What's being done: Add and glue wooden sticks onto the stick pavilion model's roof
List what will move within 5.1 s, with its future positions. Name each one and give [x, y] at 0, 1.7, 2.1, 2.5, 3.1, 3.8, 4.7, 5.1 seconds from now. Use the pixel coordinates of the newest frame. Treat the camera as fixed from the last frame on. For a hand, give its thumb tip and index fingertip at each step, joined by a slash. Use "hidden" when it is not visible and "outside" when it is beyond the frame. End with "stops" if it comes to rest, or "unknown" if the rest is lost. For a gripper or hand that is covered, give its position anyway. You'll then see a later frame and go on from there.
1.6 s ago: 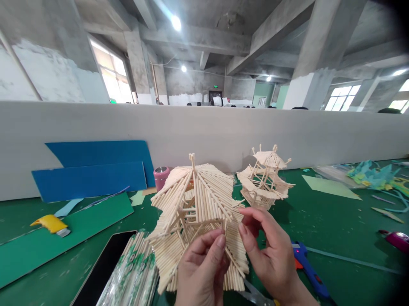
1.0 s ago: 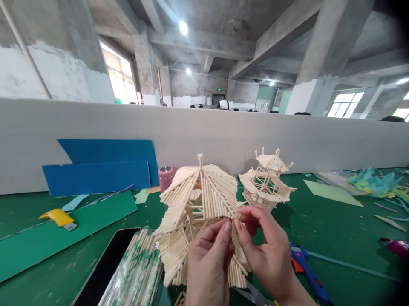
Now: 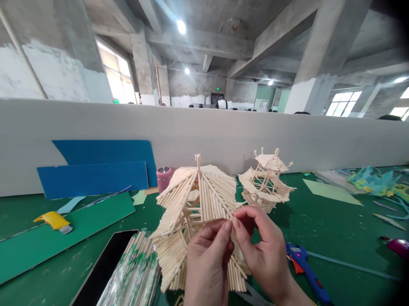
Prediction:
large wooden stick pavilion model: [198, 218] [198, 218] [203, 226] [204, 222] [207, 222] [203, 215] stops
long wooden stick: hidden outside outside outside outside outside outside [215, 267]
left hand: [232, 223]/[230, 221] outside/[158, 291] [170, 295]/[177, 263] [187, 300]/[193, 271] [194, 297]/[196, 268] outside unknown
right hand: [236, 224]/[234, 222] [256, 266]/[256, 252] [246, 280]/[242, 263] [253, 254]/[245, 244] [257, 247]/[249, 232] outside [246, 282]/[240, 283] [236, 187]/[229, 174]

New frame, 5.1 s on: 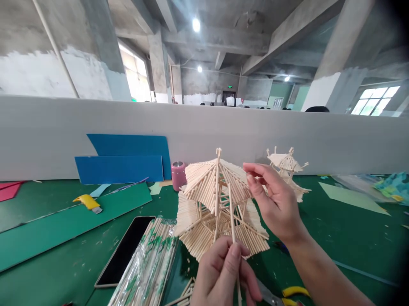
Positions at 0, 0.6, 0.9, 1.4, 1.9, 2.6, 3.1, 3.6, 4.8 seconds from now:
long wooden stick: [234, 241] [232, 234] [228, 234] [236, 227] [242, 222] [244, 220] [246, 216] stops
left hand: [241, 242]/[250, 258] [228, 211]/[237, 220] [226, 210]/[236, 219] [230, 208]/[240, 217] [236, 207]/[244, 212] stops
right hand: [250, 180]/[243, 167] [240, 173]/[231, 163] [238, 176]/[227, 169] [235, 179]/[225, 167] [239, 180]/[222, 169] [241, 174]/[223, 165] [237, 175]/[219, 169] stops

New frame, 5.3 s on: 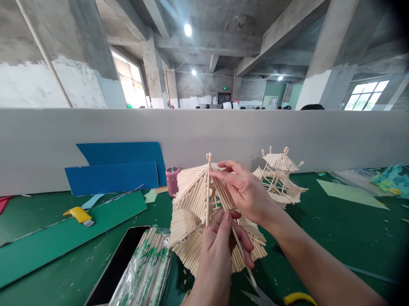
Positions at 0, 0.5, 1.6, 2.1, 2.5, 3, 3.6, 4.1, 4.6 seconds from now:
right hand: [228, 179]/[208, 173] [227, 179]/[210, 174] [230, 181]/[209, 174] [229, 178]/[211, 171] [227, 179]/[209, 174] [228, 179]/[209, 174] [228, 179]/[210, 174] [230, 180]/[211, 169] [246, 175]/[230, 162]

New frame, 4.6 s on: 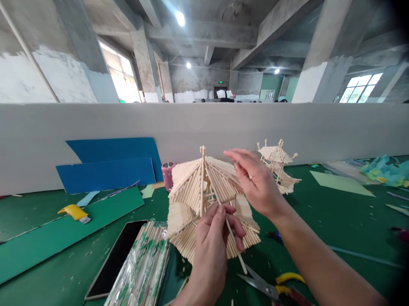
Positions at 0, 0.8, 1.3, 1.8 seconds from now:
long wooden stick: [226, 219] [214, 277] [201, 278] [202, 284]
scissors with red and yellow handles: [278, 293] outside hidden hidden
left hand: [224, 204]/[237, 212] [220, 275]/[227, 295] [205, 282]/[215, 297] [202, 290]/outside
right hand: [238, 165]/[222, 153] outside/[299, 295] unknown

